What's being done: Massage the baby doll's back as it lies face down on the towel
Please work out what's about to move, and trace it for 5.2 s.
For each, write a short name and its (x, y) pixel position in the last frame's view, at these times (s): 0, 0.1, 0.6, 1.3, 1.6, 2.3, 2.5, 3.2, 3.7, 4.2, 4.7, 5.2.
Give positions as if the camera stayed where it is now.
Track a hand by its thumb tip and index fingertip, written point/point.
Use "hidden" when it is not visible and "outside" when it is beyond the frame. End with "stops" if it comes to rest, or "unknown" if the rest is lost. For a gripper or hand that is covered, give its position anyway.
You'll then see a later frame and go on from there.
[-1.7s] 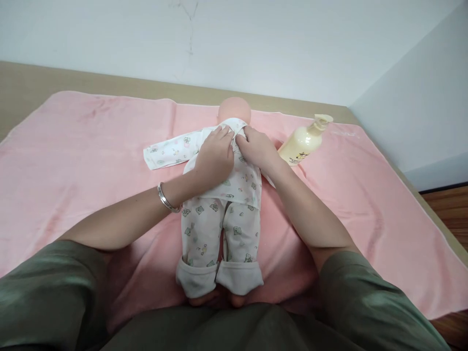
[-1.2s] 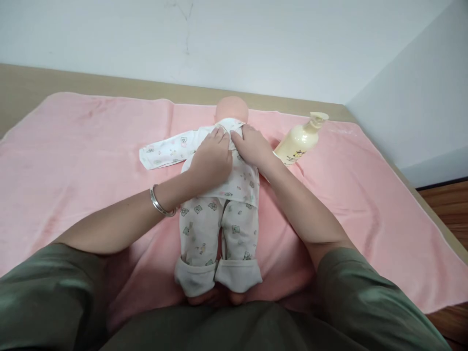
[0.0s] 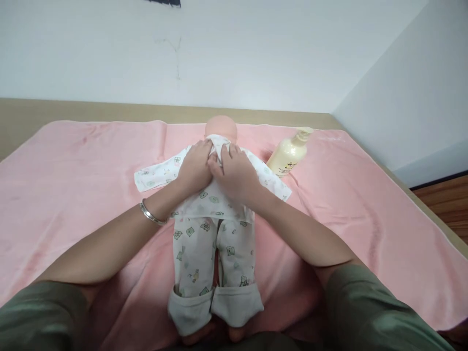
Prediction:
right hand: (211, 159)/(221, 148) (206, 164)/(219, 148) (219, 161)/(223, 148) (221, 160)/(222, 150) (223, 150)/(227, 145) (223, 152)/(228, 144) (223, 152)/(227, 145) (223, 153)/(228, 149) (221, 158)/(227, 147) (222, 159)/(227, 147) (220, 163)/(223, 147) (222, 158)/(227, 147)

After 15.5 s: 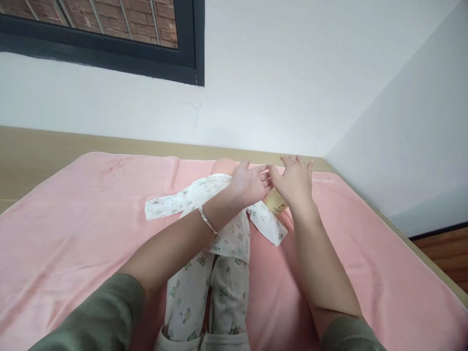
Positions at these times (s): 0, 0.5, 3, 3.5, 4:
left hand: (249, 159)/(274, 162) (216, 166)/(235, 172) unknown
right hand: (273, 164)/(279, 159) (267, 171)/(273, 172) (266, 170)/(278, 166) (273, 168)/(279, 167) (276, 169)/(278, 175)

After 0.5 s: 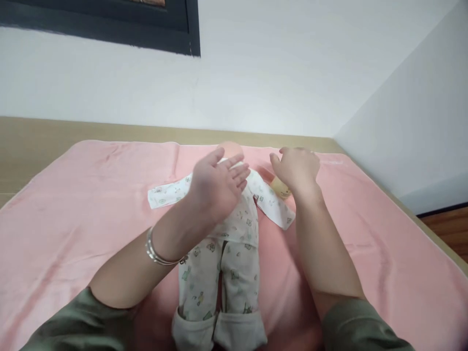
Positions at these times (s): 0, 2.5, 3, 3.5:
right hand: (276, 153)/(282, 155) (275, 152)/(287, 147) (284, 149)/(289, 148) (287, 150)/(288, 157)

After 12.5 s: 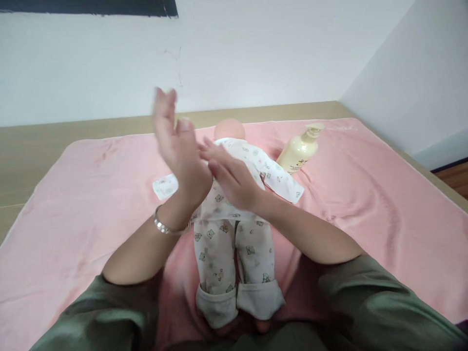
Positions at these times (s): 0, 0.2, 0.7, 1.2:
left hand: (177, 111)/(184, 85) (214, 142)/(220, 135) (211, 151)/(220, 160) (214, 160)/(219, 150)
right hand: (203, 159)/(185, 151) (223, 161)/(214, 147) (220, 163)/(209, 154) (222, 171)/(214, 154)

